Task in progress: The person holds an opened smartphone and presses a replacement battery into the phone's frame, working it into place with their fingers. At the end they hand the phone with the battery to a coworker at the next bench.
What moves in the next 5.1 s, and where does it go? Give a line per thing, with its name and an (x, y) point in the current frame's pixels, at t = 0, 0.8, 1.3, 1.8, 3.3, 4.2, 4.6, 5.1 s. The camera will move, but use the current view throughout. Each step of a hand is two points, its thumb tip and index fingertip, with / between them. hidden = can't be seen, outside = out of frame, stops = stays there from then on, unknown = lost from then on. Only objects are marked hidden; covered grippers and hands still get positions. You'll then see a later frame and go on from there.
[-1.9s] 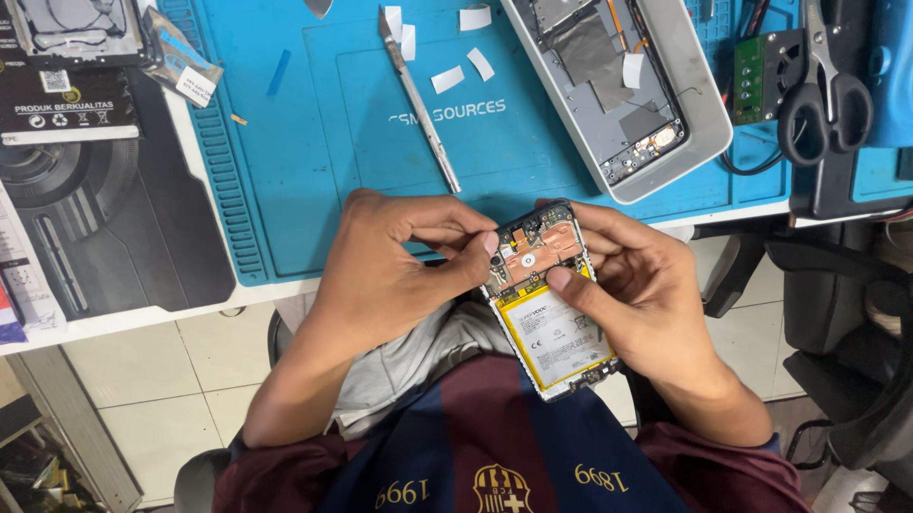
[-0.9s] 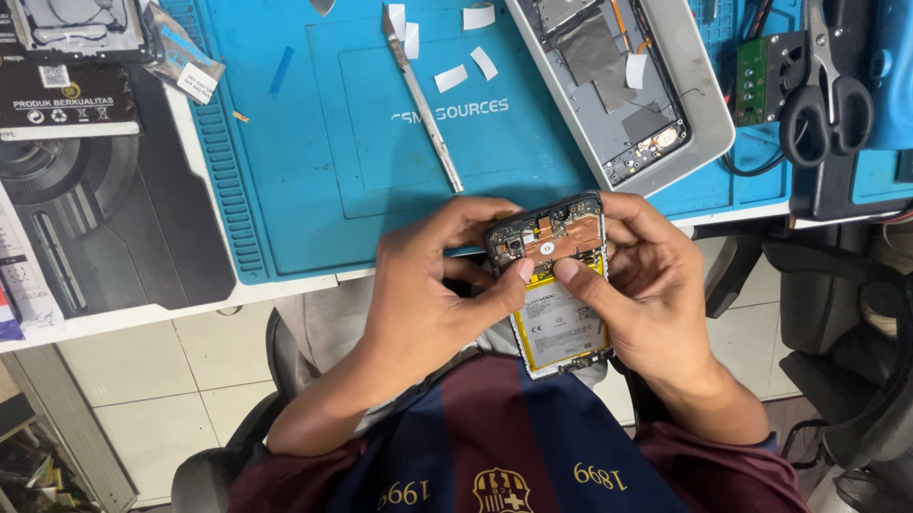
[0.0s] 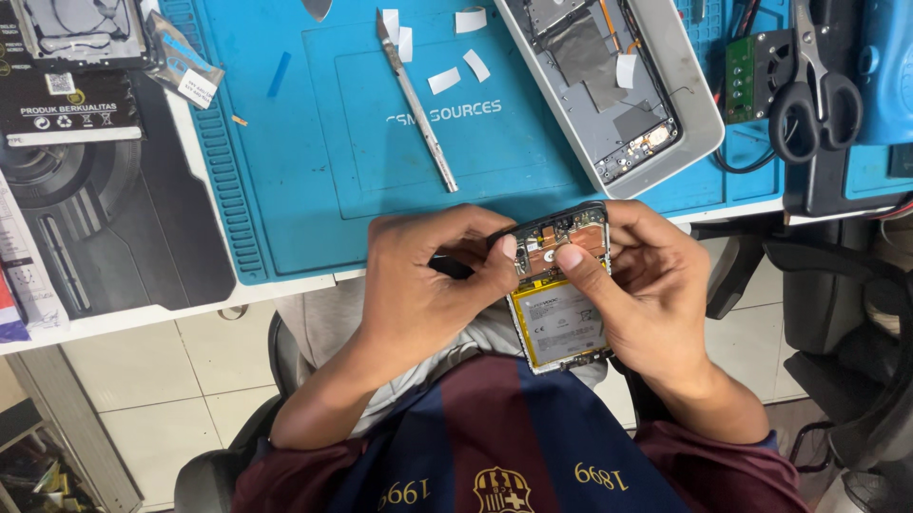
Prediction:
opened smartphone with yellow-edged battery: (561, 289) (555, 295) (539, 272) (548, 278) (632, 270) (724, 292) (709, 286) (641, 295)
left hand: (516, 242)/(512, 236) (513, 232)/(505, 237) (485, 204)/(488, 212) (482, 234)/(495, 179) (648, 210)/(667, 183) (755, 249)/(771, 235) (727, 234)/(738, 198) (648, 281)/(638, 242)
right hand: (568, 254)/(569, 215) (562, 253)/(561, 218) (589, 238)/(563, 194) (599, 226)/(561, 191) (664, 327)/(734, 235) (718, 349)/(803, 301) (748, 335)/(788, 284) (718, 250)/(675, 236)

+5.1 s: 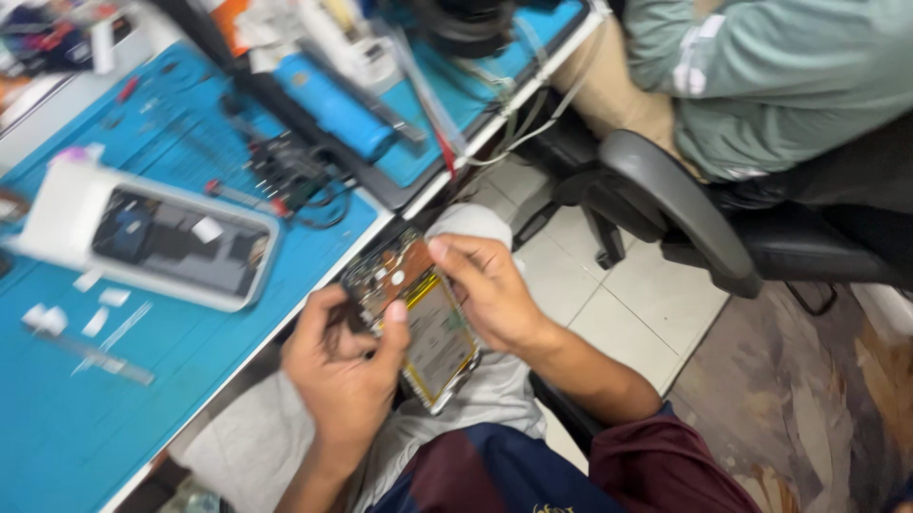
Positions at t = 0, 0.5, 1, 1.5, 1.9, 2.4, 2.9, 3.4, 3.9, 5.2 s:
opened smartphone with yellow-edged battery: (415, 316) (362, 321) (344, 331) (339, 334) (381, 364) (385, 371) (393, 360) (390, 363) (401, 354) (397, 354)
left hand: (399, 306)/(370, 288) (359, 309)/(326, 314) (350, 319)/(319, 319) (345, 330)/(311, 328) (378, 346)/(356, 323) (385, 352)/(366, 326) (385, 339)/(373, 314) (381, 336)/(372, 315) (389, 326)/(380, 306) (365, 316)/(371, 311)
right hand: (442, 246)/(413, 259) (407, 233)/(381, 224) (390, 352)/(343, 286) (372, 359)/(321, 298) (368, 304)/(351, 291) (370, 312)/(361, 304) (373, 301)/(364, 291) (369, 302)/(371, 303) (389, 290)/(383, 288) (383, 294)/(382, 291)

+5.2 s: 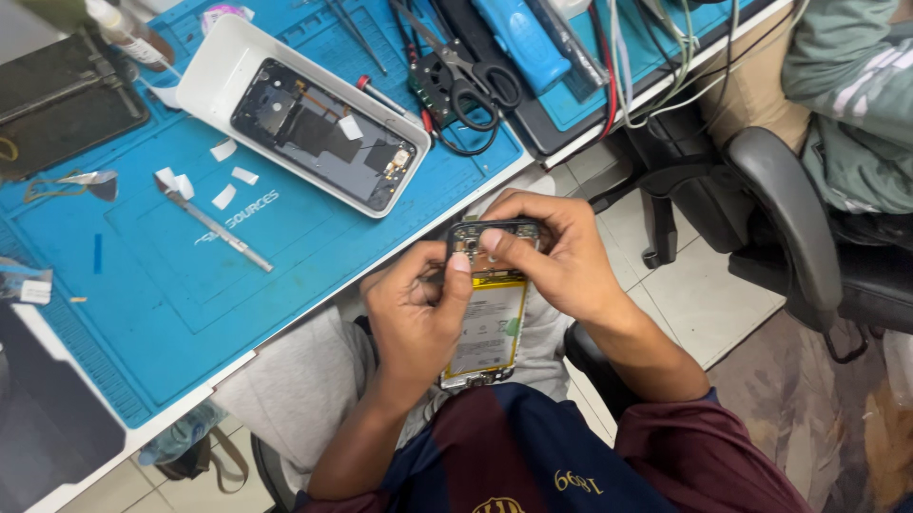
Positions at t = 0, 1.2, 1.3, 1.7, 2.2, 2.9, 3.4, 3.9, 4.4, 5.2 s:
opened smartphone with yellow-edged battery: (486, 304) (462, 309) (465, 310) (459, 306) (501, 219) (663, 188) (737, 173) outside hidden hidden
left hand: (463, 258)/(467, 255) (430, 260)/(432, 271) (430, 260)/(431, 271) (421, 250)/(425, 261) (444, 183)/(461, 189) (559, 388)/(611, 324) unknown
right hand: (486, 241)/(483, 237) (460, 256)/(454, 242) (462, 256)/(455, 241) (449, 244)/(441, 235) (561, 237)/(527, 209) (696, 220)/(684, 188) (762, 201)/(748, 166) outside/(894, 109) (808, 125)/(738, 124) (643, 62)/outside

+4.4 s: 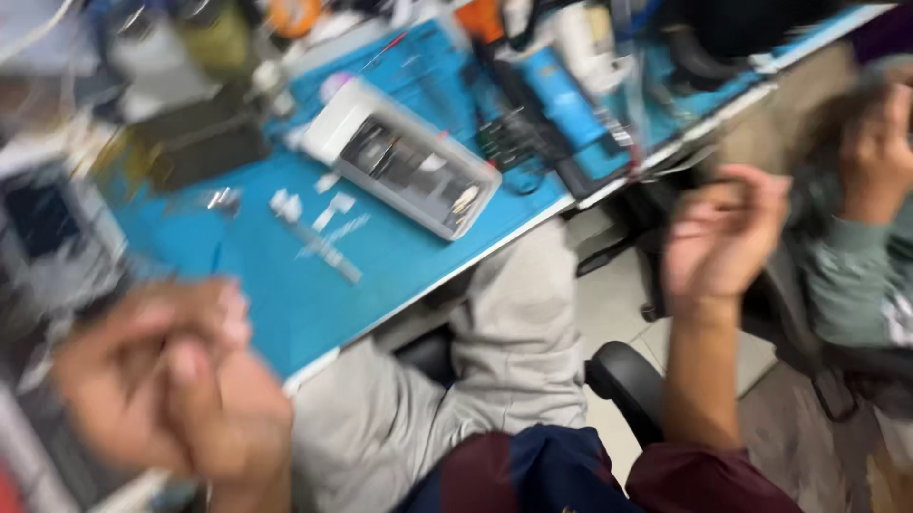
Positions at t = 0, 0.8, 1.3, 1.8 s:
left hand: (209, 339)/(182, 313) (101, 259)/(208, 111) (142, 287)/(254, 121) (323, 278)/(307, 255)
right hand: (783, 183)/(726, 182) (666, 123)/(491, 32) (645, 199)/(530, 56) (490, 253)/(489, 266)

